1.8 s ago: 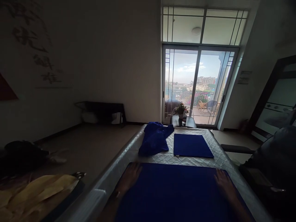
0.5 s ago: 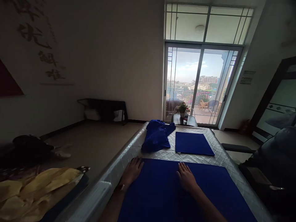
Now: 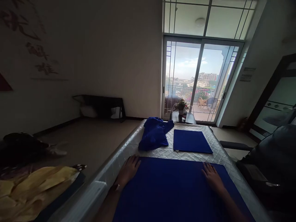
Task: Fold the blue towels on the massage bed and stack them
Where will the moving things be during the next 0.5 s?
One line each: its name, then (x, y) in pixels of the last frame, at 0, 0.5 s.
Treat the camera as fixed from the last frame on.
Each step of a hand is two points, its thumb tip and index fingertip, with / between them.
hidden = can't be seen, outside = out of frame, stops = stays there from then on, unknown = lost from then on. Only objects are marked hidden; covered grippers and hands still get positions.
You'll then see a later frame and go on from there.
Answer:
right hand: (203, 172)/(203, 164) (215, 172)/(217, 165)

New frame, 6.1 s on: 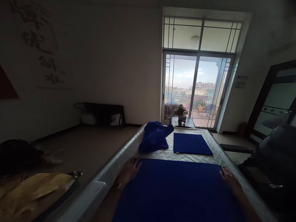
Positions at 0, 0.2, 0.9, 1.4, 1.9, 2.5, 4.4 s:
right hand: (221, 172)/(222, 167) (220, 172)/(222, 167) (219, 171)/(219, 165) (177, 171)/(177, 164) (215, 175)/(211, 169) (218, 173)/(219, 167) (206, 171)/(206, 166)

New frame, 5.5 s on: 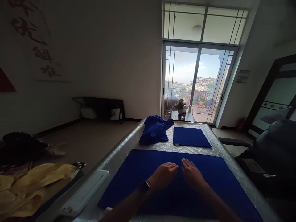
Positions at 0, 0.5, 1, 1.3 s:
left hand: (174, 172)/(179, 167) (151, 179)/(151, 166) (128, 186)/(132, 172) (172, 206)/(175, 183)
right hand: (184, 168)/(183, 161) (198, 177)/(199, 168) (221, 188)/(217, 182) (174, 198)/(174, 182)

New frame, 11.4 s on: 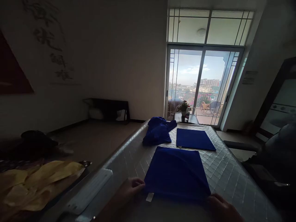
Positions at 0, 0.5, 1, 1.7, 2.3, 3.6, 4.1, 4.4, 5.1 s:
blue towel with white tag: (177, 171) (177, 174) (177, 177) (174, 174) stops
left hand: (148, 186)/(146, 189) (144, 188)/(146, 192) (138, 195)/(144, 191) (193, 192)/(195, 184) (162, 189)/(158, 173) (180, 170)/(176, 161) (159, 169)/(152, 161) (158, 169)/(152, 160) (194, 159)/(190, 153)

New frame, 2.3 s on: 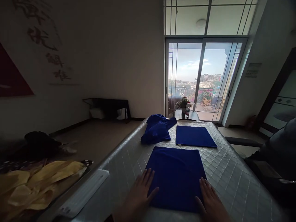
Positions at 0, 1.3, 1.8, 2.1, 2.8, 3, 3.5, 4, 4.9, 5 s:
left hand: (159, 189)/(156, 173) (178, 169)/(175, 159) (157, 169)/(151, 159) (156, 169)/(151, 159) (194, 157)/(190, 151) (181, 154)/(176, 148) (160, 151)/(156, 147) (161, 151)/(157, 147) (184, 159)/(181, 152) (176, 156)/(172, 150)
right hand: (194, 197)/(199, 182) (195, 168)/(196, 160) (194, 166)/(195, 159) (192, 158)/(194, 152) stops

